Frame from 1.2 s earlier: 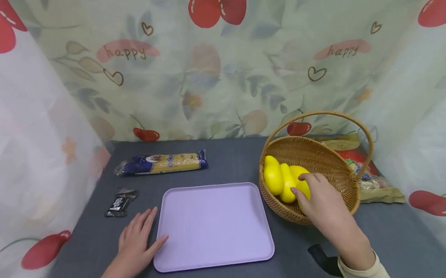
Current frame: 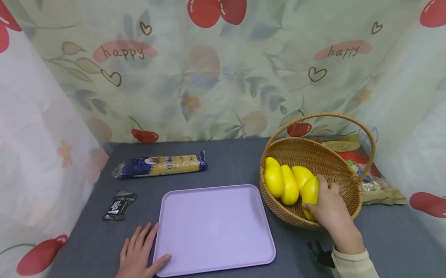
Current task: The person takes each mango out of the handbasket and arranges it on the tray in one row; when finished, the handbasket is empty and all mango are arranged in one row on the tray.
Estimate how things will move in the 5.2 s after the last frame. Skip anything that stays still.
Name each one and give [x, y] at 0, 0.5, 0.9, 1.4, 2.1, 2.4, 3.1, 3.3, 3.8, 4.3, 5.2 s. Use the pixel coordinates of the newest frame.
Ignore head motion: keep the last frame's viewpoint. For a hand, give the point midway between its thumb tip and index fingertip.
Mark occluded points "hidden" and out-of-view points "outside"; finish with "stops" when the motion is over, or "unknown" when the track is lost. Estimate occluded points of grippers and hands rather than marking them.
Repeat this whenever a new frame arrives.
yellow mango: [311, 196] [311, 196] [312, 191] [304, 185] [260, 186] [236, 189] [198, 198] [188, 202] [175, 211] [174, 209] [170, 208]
right hand: [307, 187] [308, 187] [310, 181] [299, 177] [258, 179] [234, 182] [197, 190] [186, 193] [172, 200] [173, 203] [169, 202]

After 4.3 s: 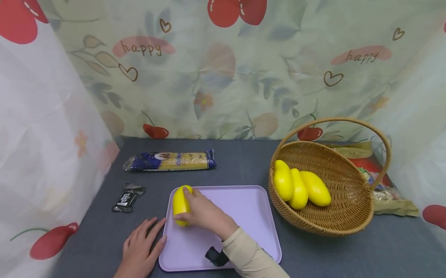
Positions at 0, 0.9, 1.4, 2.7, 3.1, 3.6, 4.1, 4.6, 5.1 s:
yellow mango: [283, 180] [283, 180] [283, 180] [282, 180] [282, 181] [283, 180] [286, 178] [290, 174] [288, 178]
right hand: [182, 200] [178, 198] [180, 197] [277, 171] [277, 174] [277, 173] [282, 170] [285, 168] [282, 171]

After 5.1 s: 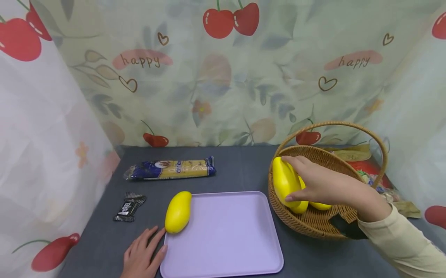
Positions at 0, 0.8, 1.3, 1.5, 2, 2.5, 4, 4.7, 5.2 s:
yellow mango: [286, 181] [225, 203] [209, 210] [206, 211] [201, 209] stops
yellow mango: [302, 202] [302, 202] [302, 202] [302, 202] [302, 202] [302, 202] [302, 202] [293, 195] [292, 195]
right hand: [280, 175] [224, 199] [207, 204] [204, 205] [200, 203] [198, 203] [247, 199] [289, 181] [288, 185]

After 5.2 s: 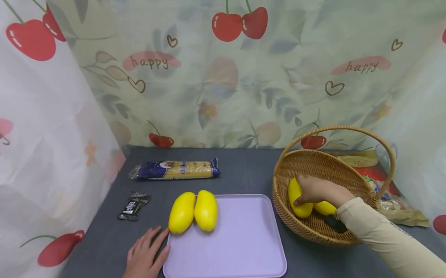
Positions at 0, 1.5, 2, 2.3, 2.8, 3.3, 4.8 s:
yellow mango: [298, 198] [297, 198] [297, 198] [296, 198] [300, 192] [300, 182] [246, 209]
right hand: [293, 189] [291, 192] [291, 192] [290, 192] [294, 186] [295, 178] [245, 205]

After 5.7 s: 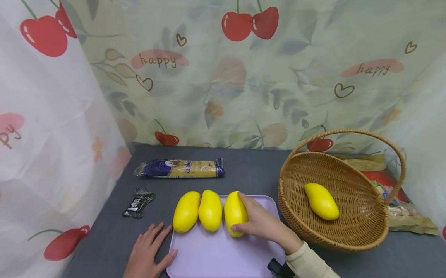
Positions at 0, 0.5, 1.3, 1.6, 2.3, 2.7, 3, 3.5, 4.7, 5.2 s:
right hand: [235, 206] [234, 203] [235, 202] [235, 202] [248, 192] [295, 185] [309, 184] [315, 190] [312, 193] [310, 190]

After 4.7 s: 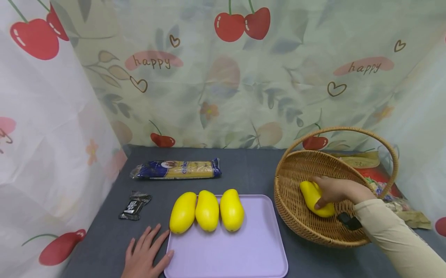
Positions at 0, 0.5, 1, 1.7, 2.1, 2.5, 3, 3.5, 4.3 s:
yellow mango: [316, 199] [314, 195] [315, 193] [286, 195] [261, 208] [253, 209] [254, 214] [255, 213] [253, 209]
right hand: [308, 191] [306, 188] [306, 185] [281, 189] [256, 203] [250, 207] [252, 214] [253, 216] [254, 210]

